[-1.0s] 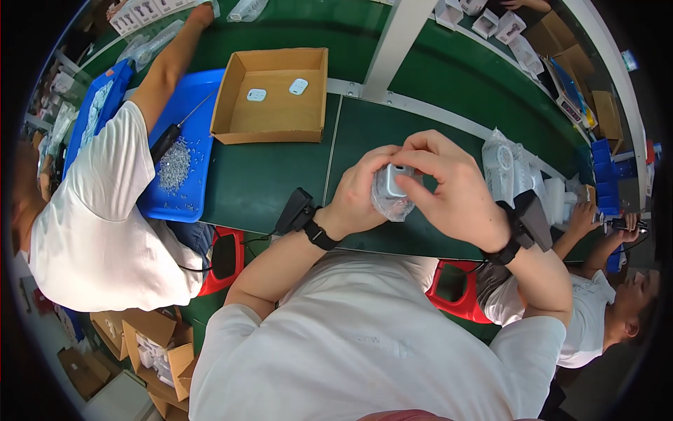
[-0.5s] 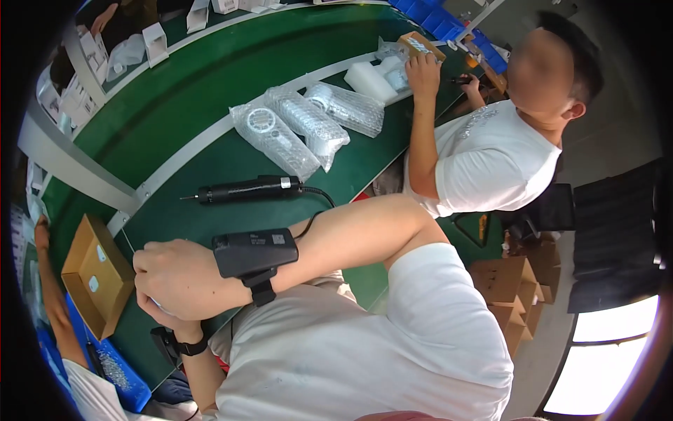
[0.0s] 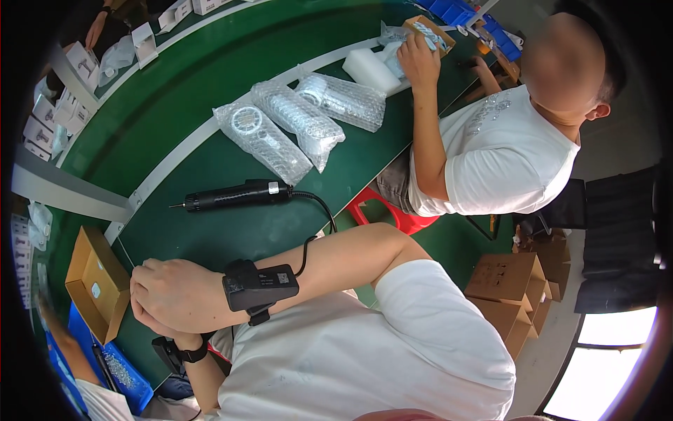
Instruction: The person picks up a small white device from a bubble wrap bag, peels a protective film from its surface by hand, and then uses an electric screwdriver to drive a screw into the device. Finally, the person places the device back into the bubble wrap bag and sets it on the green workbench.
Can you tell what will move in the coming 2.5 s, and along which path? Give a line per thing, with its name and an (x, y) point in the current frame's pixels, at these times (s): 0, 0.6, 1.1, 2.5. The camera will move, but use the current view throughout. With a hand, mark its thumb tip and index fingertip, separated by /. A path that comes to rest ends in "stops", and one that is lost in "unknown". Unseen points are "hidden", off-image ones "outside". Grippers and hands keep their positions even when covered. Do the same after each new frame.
small white device in bubble wrap: (158, 307) (166, 294) (154, 305) (155, 308)
left hand: (143, 294)/(139, 271) (185, 296)/(141, 280) (166, 308)/(138, 296) (165, 316)/(140, 297)
right hand: (138, 296)/(141, 288) (164, 286)/(152, 273) (155, 295)/(143, 287) (169, 299)/(150, 297)

